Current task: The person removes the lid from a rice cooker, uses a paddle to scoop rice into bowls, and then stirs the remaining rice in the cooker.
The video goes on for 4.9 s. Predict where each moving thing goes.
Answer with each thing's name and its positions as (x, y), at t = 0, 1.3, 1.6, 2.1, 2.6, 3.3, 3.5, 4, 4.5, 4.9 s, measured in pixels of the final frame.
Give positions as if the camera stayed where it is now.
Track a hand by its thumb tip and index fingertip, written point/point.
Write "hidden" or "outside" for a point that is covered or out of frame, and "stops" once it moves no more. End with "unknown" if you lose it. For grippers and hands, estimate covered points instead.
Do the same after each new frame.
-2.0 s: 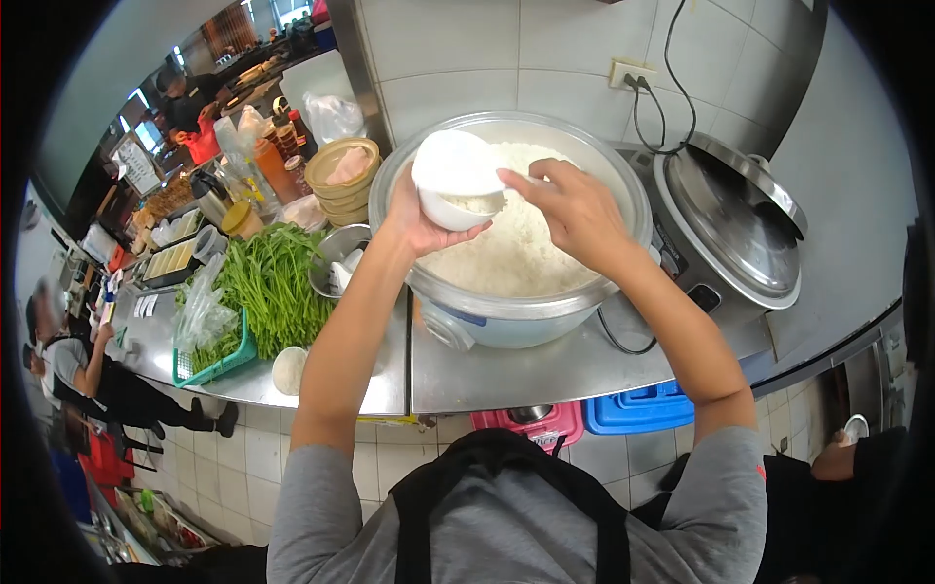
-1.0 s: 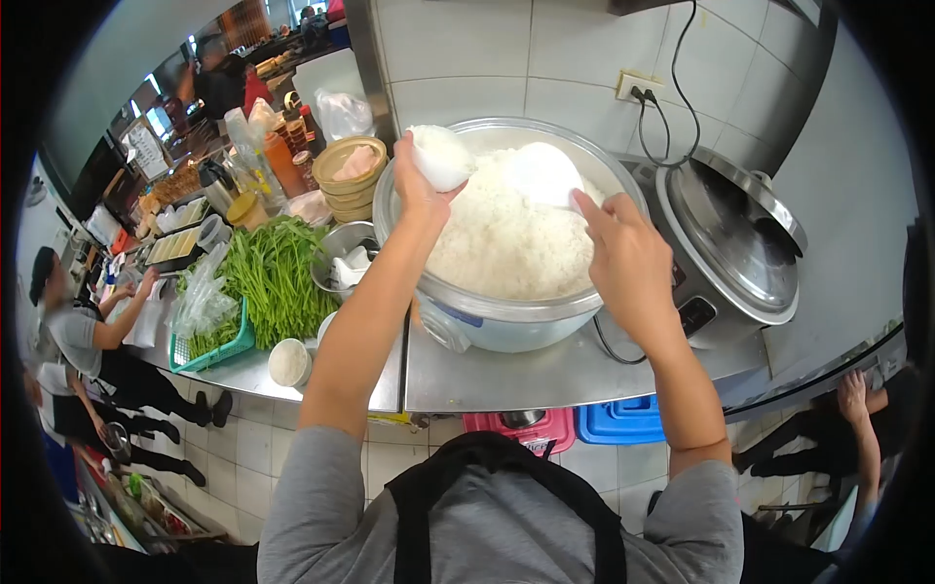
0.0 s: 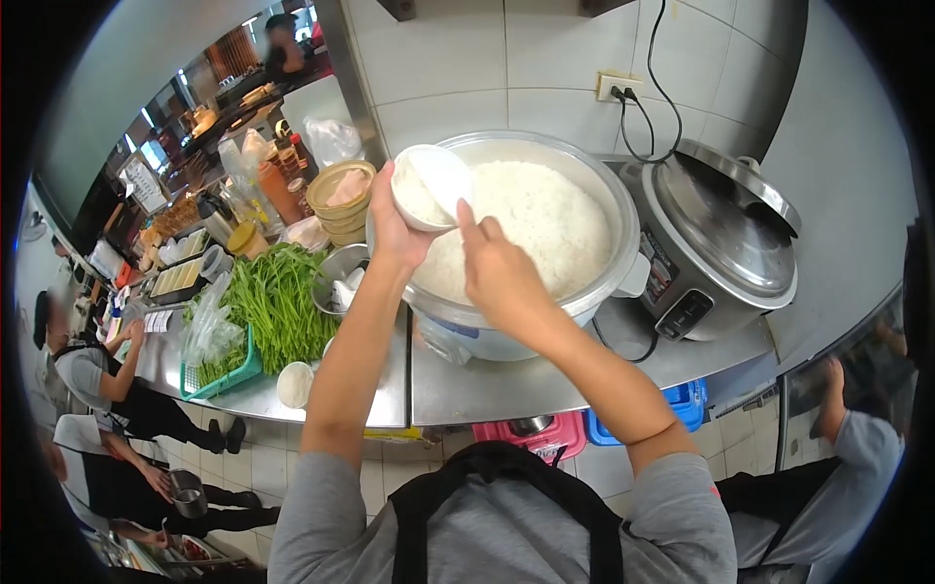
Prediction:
white plastic rice paddle: (453, 187) (410, 385) (421, 354) (309, 369) (294, 388) (557, 206) (553, 192) hidden hidden hidden
small white bowl: (430, 190) (383, 408) (387, 383) stops
small white bowl: (335, 353) (335, 353) (335, 353) (335, 353) (335, 353) (339, 353) (332, 356) (297, 360) (270, 382) (283, 372)
left hand: (382, 164)/(426, 153) (342, 396)/(378, 383) (347, 387)/(370, 399) (305, 411)/(308, 414) (277, 417)/(291, 407) (324, 360)/(321, 357) (322, 362)/(316, 355) (309, 384)/(307, 366) (251, 384)/(275, 355) (256, 401)/(283, 352)
right hand: (479, 249)/(475, 196) (438, 416)/(426, 406) (425, 395)/(416, 389) (342, 386)/(326, 362) (314, 414)/(304, 389) (582, 246)/(581, 223) (583, 190)/(575, 173) (518, 177)/(522, 181) (557, 149)/(554, 150) (581, 186)/(576, 183)

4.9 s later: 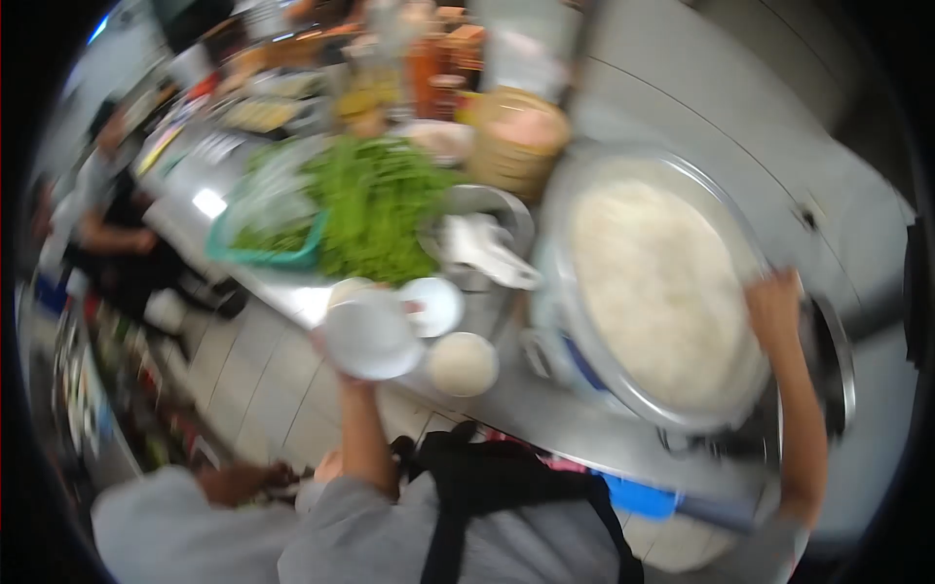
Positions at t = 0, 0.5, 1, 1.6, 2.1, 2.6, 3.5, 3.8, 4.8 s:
white plastic rice paddle: hidden (734, 346) (739, 343) (739, 289) (732, 238) (699, 258) (647, 191) hidden hidden
small white bowl: (371, 334) (344, 356) (338, 353) (333, 358) (362, 351) (390, 378) (343, 381) (361, 366) (366, 390)
left hand: (307, 333)/(369, 288) (289, 352)/(343, 300) (286, 346)/(344, 301) (287, 347)/(343, 311) (306, 336)/(369, 296) (331, 357)/(395, 323) (289, 371)/(345, 325) (306, 347)/(359, 306) (305, 379)/(363, 335)
right hand: (759, 302)/(756, 295) (756, 341)/(755, 345) (758, 346)/(758, 350) (753, 287)/(754, 292) (750, 239)/(749, 242) (730, 249)/(727, 251) (665, 189)/(665, 193) (652, 212)/(644, 214) (627, 245)/(630, 247)

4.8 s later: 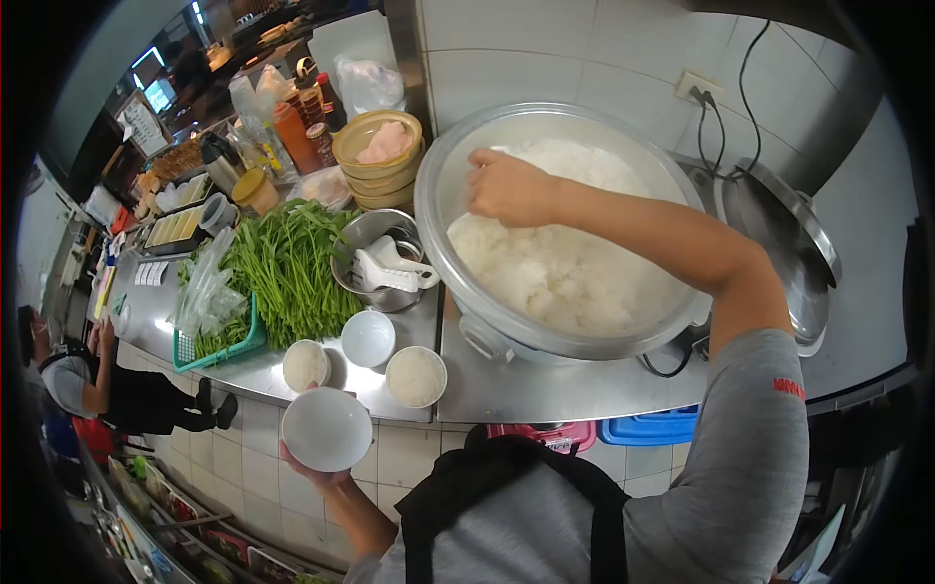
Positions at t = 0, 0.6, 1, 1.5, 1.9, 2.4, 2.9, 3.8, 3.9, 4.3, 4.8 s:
white plastic rice paddle: hidden (576, 202) (635, 279) (629, 266) (634, 168) (591, 245) (616, 291) (596, 198) (614, 167) (615, 169) (610, 295)
small white bowl: (326, 429) (337, 419) (343, 386) (483, 201) (549, 192) (507, 190) (490, 200) (558, 195) (552, 194) (549, 193) (497, 194)
left hand: (273, 438)/(307, 385) (281, 421)/(315, 373) (278, 386)/(320, 340) (448, 159)/(481, 160) (521, 141)/(552, 157) (452, 145)/(505, 153) (455, 152)/(496, 159) (522, 147)/(563, 160) (517, 146)/(561, 159) (510, 153)/(565, 167) (444, 152)/(509, 159)
right hand: (496, 206)/(500, 207) (604, 188)/(593, 190) (674, 262)/(658, 260) (655, 259)/(648, 261) (677, 189)/(665, 179) (634, 239)/(623, 234) (640, 287)/(632, 289) (643, 228)/(628, 202) (666, 210)/(651, 182) (656, 209)/(645, 186) (641, 297)/(625, 284)

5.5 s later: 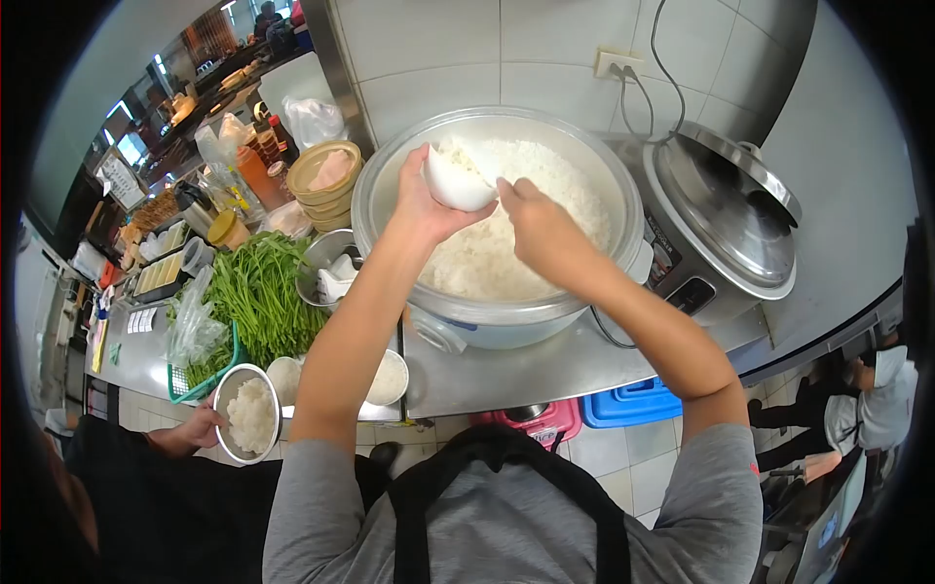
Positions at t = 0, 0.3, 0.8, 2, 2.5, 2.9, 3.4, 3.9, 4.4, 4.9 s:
white plastic rice paddle: (482, 172) (478, 148) (501, 125) (550, 177) (535, 147) (525, 126) (523, 144) (519, 168) (441, 189) (478, 170)
small white bowl: (460, 175) (460, 180) (434, 176) (383, 212) (399, 226) (412, 238) (452, 216) (430, 203) (395, 207) (406, 217)
left hand: (425, 144)/(461, 148) (423, 147)/(462, 152) (387, 153)/(435, 146) (334, 187)/(387, 166) unknown
right hand: (522, 214)/(506, 183) (550, 200)/(517, 161) (536, 199)/(513, 158) (575, 190)/(564, 194) unknown

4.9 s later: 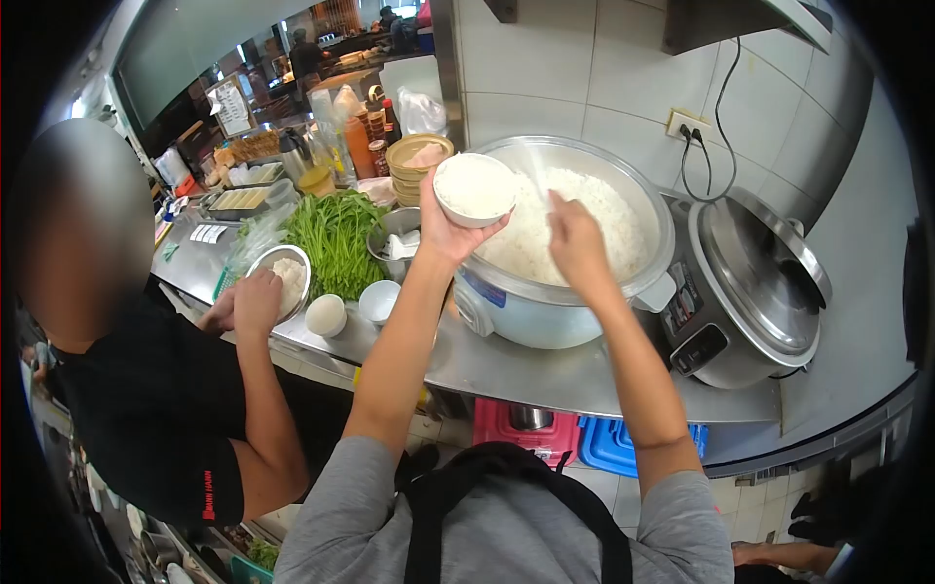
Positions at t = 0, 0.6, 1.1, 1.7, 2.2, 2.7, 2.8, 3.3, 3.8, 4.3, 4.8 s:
white plastic rice paddle: (538, 172) (489, 196) (461, 238) (535, 217) (479, 246) stops
small white bowl: (475, 190) (479, 210) (436, 241) (416, 301) (477, 381) (502, 402) (519, 419) (534, 450) (530, 459) (544, 462) (552, 461)
left hand: (432, 166)/(478, 162) (447, 172)/(496, 190) (398, 205)/(457, 215) (369, 271)/(429, 263) (425, 407)/(442, 356) (444, 423)/(473, 377) (474, 413)/(523, 390) (488, 427)/(535, 411) (483, 439)/(534, 423) (498, 441)/(550, 428) (504, 442)/(556, 426)
right hand: (555, 218)/(552, 193) (555, 231)/(521, 207) (541, 250)/(486, 235) (554, 207)/(553, 198) (553, 376)/(519, 364) (586, 380)/(576, 349) (588, 352)/(563, 329) (562, 433)/(525, 401) (564, 426)/(529, 423) (582, 443)/(557, 420) (592, 434)/(562, 415)

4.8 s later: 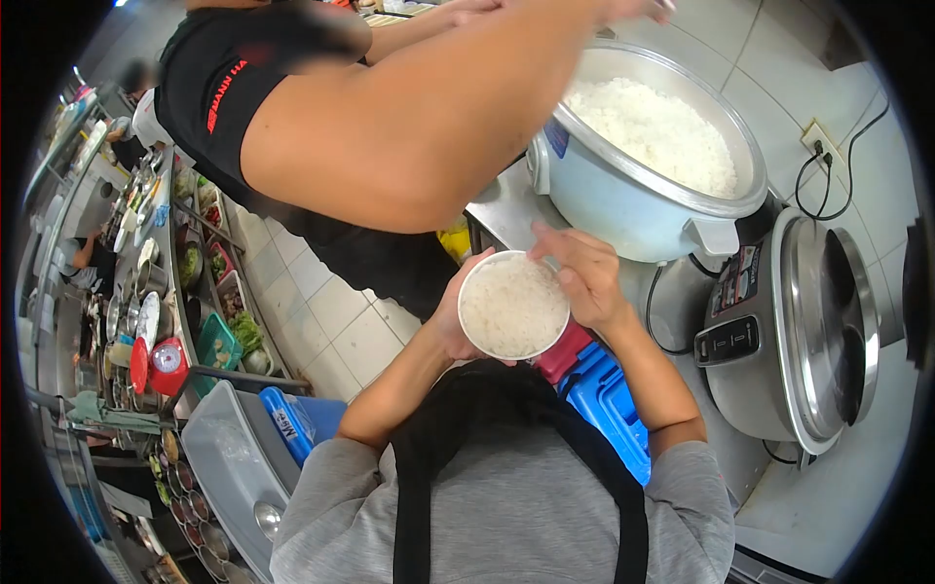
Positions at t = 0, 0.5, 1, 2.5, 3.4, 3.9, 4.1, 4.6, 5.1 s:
small white bowl: (514, 305) (498, 315) (498, 313) (492, 315) (496, 304) (479, 253) (460, 231) (397, 183) (404, 137)
left hand: (480, 247)/(542, 274) (467, 273)/(519, 293) (464, 272)/(514, 286) (463, 274)/(515, 288) (460, 201)/(479, 174) (433, 226)/(478, 216) (415, 208)/(463, 202) (375, 167)/(410, 169) (378, 134)/(408, 150)
right hand: (562, 266)/(542, 223) (535, 334)/(530, 330) (544, 334)/(537, 326) (578, 315)/(579, 292) (822, 352)/(826, 357) (533, 330)/(557, 260) (478, 291)/(519, 186) (399, 208)/(388, 135) (401, 163)/(402, 112)

